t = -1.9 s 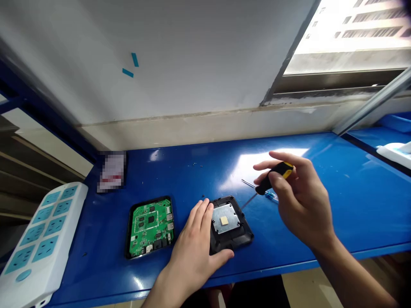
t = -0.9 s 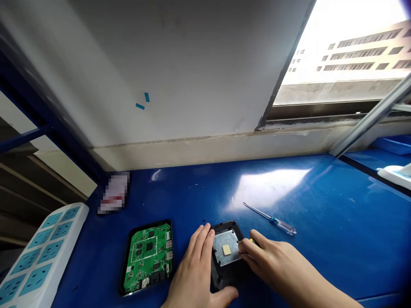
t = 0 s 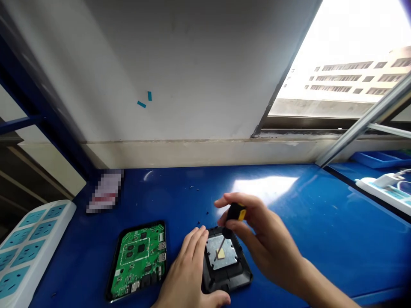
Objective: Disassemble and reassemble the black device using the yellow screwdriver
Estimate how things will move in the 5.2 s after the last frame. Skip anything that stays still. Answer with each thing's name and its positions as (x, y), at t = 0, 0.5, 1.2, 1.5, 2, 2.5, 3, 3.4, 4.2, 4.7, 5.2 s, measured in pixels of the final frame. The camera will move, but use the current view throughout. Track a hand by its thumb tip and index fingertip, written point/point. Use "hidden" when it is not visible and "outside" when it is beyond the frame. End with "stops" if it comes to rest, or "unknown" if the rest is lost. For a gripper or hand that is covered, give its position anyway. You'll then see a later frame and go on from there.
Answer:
yellow and black screwdriver: (231, 221) (221, 227) (221, 229) (221, 229) (220, 229) (215, 229) (216, 226) (213, 227) (215, 229) (217, 229) (220, 232)
right hand: (233, 215)/(228, 197) (220, 229)/(211, 216) (219, 229)/(209, 215) (221, 230)/(211, 214) (220, 229)/(211, 214) (220, 230)/(204, 219) (214, 225)/(210, 221) (211, 227)/(203, 215) (216, 227)/(204, 217) (218, 227)/(208, 221) (217, 225)/(212, 223)

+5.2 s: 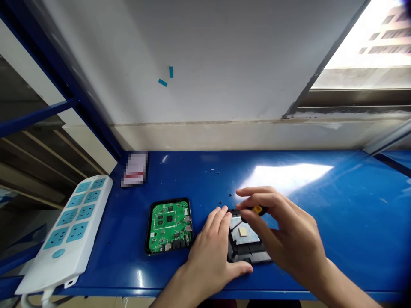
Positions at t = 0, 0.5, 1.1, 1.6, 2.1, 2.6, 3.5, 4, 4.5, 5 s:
yellow and black screwdriver: (252, 213) (248, 206) (263, 214) (278, 213) (270, 214) (265, 219) (258, 223) (278, 178) (266, 181) (280, 180)
left hand: (249, 273)/(233, 213) (248, 270)/(233, 214) (247, 266)/(240, 219) (245, 263)/(238, 220) (246, 266)/(239, 218) (248, 267)/(240, 219) (248, 268)/(240, 220) (250, 271)/(238, 211) (252, 274)/(236, 210) (249, 268)/(232, 207)
right hand: (248, 207)/(243, 204) (246, 204)/(236, 190) (237, 208)/(233, 199) (254, 205)/(242, 192) (250, 208)/(239, 195) (250, 212)/(240, 201) (248, 215)/(241, 205) (283, 169)/(287, 158) (272, 171)/(273, 164) (284, 169)/(286, 165)

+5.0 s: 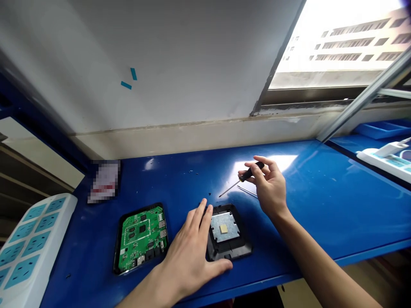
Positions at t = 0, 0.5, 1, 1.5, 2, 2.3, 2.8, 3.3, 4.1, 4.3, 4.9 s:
yellow and black screwdriver: (248, 174) (260, 184) (251, 200) (251, 213) stops
metal plate with yellow thermal pad: (224, 228) (224, 228) (224, 228) (221, 239) (222, 241) (224, 241) (262, 298) outside (240, 269) (240, 269) (238, 293)
left hand: (229, 265)/(211, 207) (224, 267)/(210, 212) (216, 259)/(210, 218) (216, 251)/(218, 228) (215, 252)/(218, 242) (213, 253)/(220, 232) (238, 286)/(253, 264) (242, 299)/(252, 272) (226, 254)/(238, 234) (232, 262)/(238, 232) outside/(241, 249)
right hand: (251, 163)/(254, 158) (251, 170)/(250, 166) (238, 199)/(234, 192) (234, 257)/(221, 224) (236, 254)/(224, 229) (239, 253)/(226, 223) (267, 283)/(271, 249) (274, 294)/(283, 258) (253, 277)/(248, 247) (252, 303)/(248, 224) (226, 298)/(223, 237)

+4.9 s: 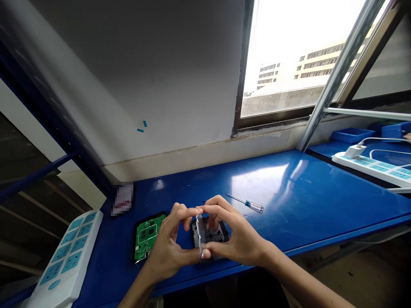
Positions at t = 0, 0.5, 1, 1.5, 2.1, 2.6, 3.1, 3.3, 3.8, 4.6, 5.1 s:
metal plate with yellow thermal pad: (200, 236) (205, 236) (212, 234) (215, 234) (206, 235) (201, 237) (208, 234) stops
left hand: (212, 252)/(202, 214) (200, 251)/(202, 221) (199, 247)/(202, 221) (202, 244)/(205, 218) (218, 246)/(209, 221) (216, 254)/(209, 221) (211, 253)/(204, 218) (203, 246)/(204, 219) (203, 243)/(204, 225) (206, 242)/(207, 225) (208, 244)/(207, 226)
right hand: (202, 254)/(197, 213) (219, 248)/(208, 219) (230, 244)/(218, 218) (229, 243)/(218, 218) (215, 250)/(203, 210) (209, 252)/(201, 215) (220, 248)/(210, 216) (224, 246)/(211, 214) (221, 243)/(212, 221) (218, 250)/(211, 223) (218, 245)/(210, 223)

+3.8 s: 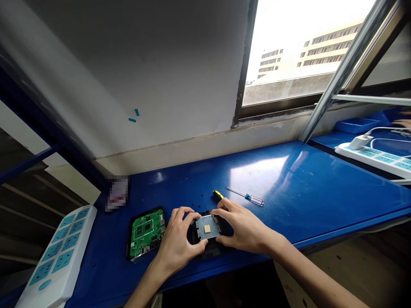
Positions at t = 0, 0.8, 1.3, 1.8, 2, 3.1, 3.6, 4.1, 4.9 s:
yellow and black screwdriver: (219, 197) (219, 197) (219, 197) (219, 197) (219, 197) (221, 198) (236, 168) (226, 179) (234, 182)
small black screw: (202, 195) (202, 195) (202, 195) (202, 195) (202, 195) (202, 195) (202, 195) (202, 195) (212, 204)
left hand: (202, 239)/(202, 220) (205, 238)/(205, 220) (206, 240)/(206, 221) (206, 239)/(206, 221) (207, 239)/(206, 221) (208, 258)/(198, 216) (210, 260)/(198, 217) (211, 258)/(199, 218) (211, 256)/(200, 217)
right hand: (220, 238)/(210, 216) (216, 245)/(210, 218) (217, 241)/(209, 218) (217, 239)/(209, 218) (217, 239)/(209, 217) (222, 201)/(222, 196) (233, 164)/(240, 157) (225, 176)/(234, 168) (234, 177)/(240, 169)

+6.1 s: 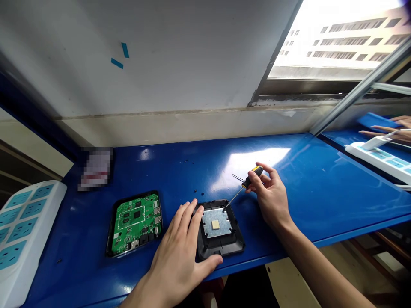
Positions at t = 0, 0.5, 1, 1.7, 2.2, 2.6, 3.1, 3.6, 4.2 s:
yellow and black screwdriver: (249, 181) (254, 178) (245, 184) (253, 183) (258, 190) (265, 185) (249, 178) (245, 177) (249, 183)
small black screw: (224, 210) (228, 205) (225, 220) (212, 211) (207, 209) (223, 207) (227, 210) (224, 210) (223, 209)
left hand: (215, 253)/(202, 207) (216, 252)/(203, 207) (213, 234)/(212, 209) (219, 210)/(215, 213) (211, 207)/(209, 211) (211, 218)/(204, 201) (214, 254)/(202, 205) stops
right hand: (249, 171)/(254, 163) (256, 170)/(262, 160) (248, 172)/(247, 164) (261, 173)/(261, 165) (266, 183)/(273, 176) (271, 178)/(278, 167) (245, 178)/(255, 155) (241, 179)/(250, 154) (253, 190)/(254, 166)

